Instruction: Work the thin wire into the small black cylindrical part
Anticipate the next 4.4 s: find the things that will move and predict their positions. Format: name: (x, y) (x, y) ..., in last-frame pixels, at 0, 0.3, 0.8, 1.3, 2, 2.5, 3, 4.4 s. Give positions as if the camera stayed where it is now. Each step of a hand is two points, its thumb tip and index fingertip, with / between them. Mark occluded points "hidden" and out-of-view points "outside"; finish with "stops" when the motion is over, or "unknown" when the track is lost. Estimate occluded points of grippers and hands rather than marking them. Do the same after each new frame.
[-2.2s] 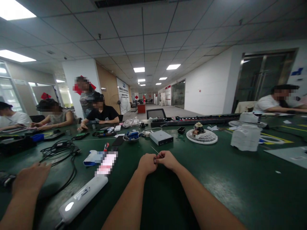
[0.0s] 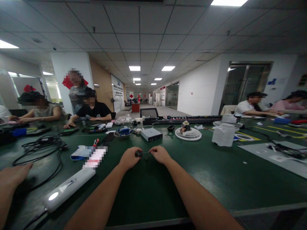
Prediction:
left hand: (139, 157)/(142, 152) (138, 156)/(140, 151) (140, 157)/(140, 151) (142, 158)/(145, 148) (143, 160)/(147, 150) (138, 155)/(139, 145) (139, 157)/(141, 150) (139, 156)/(142, 150)
right hand: (152, 153)/(148, 154) (151, 153)/(151, 154) (147, 158)/(145, 158) (146, 154)/(145, 153) (146, 157)/(146, 156) (150, 149)/(149, 149) (150, 152)/(149, 152) (151, 152)/(154, 154)

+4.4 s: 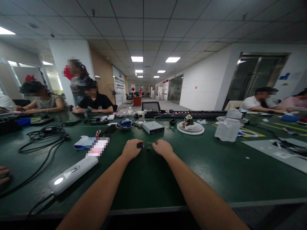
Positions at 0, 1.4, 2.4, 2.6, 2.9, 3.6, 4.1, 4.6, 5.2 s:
thin metal wire: (151, 143) (147, 143) (152, 137) (152, 138) (153, 134) (151, 137) (146, 144) stops
left hand: (140, 148)/(144, 142) (144, 149)/(148, 144) (145, 149)/(149, 145) (145, 149)/(149, 145) (144, 148)/(149, 145) (144, 146)/(145, 141) (140, 149)/(142, 142) (143, 149)/(145, 143) (143, 150)/(146, 143)
right hand: (152, 144)/(155, 147) (148, 146)/(155, 144) (145, 147)/(154, 146) (145, 147)/(153, 147) (146, 148)/(153, 145) (149, 141)/(151, 144) (153, 145)/(148, 143) (151, 145)/(148, 145) (153, 145)/(148, 145)

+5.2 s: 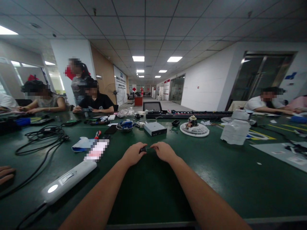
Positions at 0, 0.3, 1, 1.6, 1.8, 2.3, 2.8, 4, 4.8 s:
left hand: (145, 153)/(148, 146) (144, 154)/(147, 147) (144, 153)/(148, 147) (138, 150)/(140, 143) (138, 151)/(139, 143) (145, 151)/(146, 145) stops
right hand: (155, 148)/(150, 148) (155, 150)/(149, 151) (154, 151)/(149, 151) (149, 149)/(148, 148) (147, 151)/(147, 150) (148, 144)/(148, 147) (148, 147)/(148, 145) (146, 151)/(148, 150) (151, 145)/(149, 146)

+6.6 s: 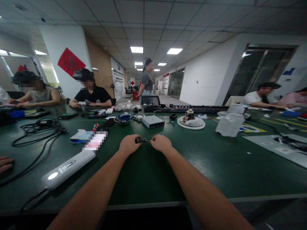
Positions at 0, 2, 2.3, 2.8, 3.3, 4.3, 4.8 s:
thin metal wire: (148, 141) (150, 130) (143, 137) (145, 136) (148, 132) stops
right hand: (151, 141)/(152, 143) (151, 137)/(150, 135) (143, 140)/(143, 137) (146, 140)/(146, 140) (148, 135)/(147, 134) (142, 141)/(143, 139) (142, 141)/(143, 142)

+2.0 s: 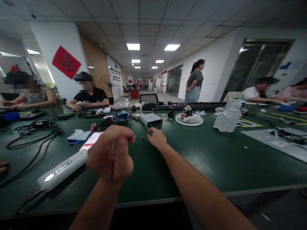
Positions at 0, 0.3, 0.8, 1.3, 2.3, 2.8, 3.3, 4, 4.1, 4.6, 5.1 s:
thin metal wire: (147, 128) (141, 135) (143, 134) (146, 130) (143, 131) (144, 130) (142, 132) (141, 134) (141, 133) (141, 135) (142, 136)
right hand: (148, 136)/(148, 133) (140, 138)/(141, 136) (143, 139)/(144, 139) (145, 133)/(144, 132) (140, 139)/(140, 137) (139, 139)/(141, 140) (141, 141)/(140, 139) (140, 141)/(141, 140) (140, 141)/(141, 140) (140, 141)/(141, 139) (142, 139)/(141, 136)

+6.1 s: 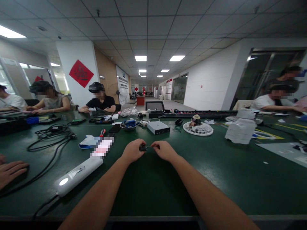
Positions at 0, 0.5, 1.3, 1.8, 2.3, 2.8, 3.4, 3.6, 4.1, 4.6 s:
thin metal wire: (150, 147) (151, 148) (153, 146) (156, 137) (155, 138) (152, 140) (151, 142) (152, 145) (149, 145) (150, 147)
left hand: (144, 152)/(146, 146) (144, 151)/(147, 147) (144, 150)/(145, 144) (147, 147)/(148, 144) (149, 150)/(149, 145) (149, 155)/(149, 149) (150, 156)/(150, 149) (150, 155)/(150, 148) (144, 152)/(144, 146) (145, 153)/(146, 147)
right hand: (155, 148)/(150, 147) (155, 148)/(150, 148) (154, 154)/(155, 150) (154, 141)/(153, 147) (153, 144)/(153, 143) (151, 149)/(150, 146) (150, 151)/(150, 147) (149, 149)/(150, 149) (154, 146)/(151, 145) (155, 148)/(152, 148)

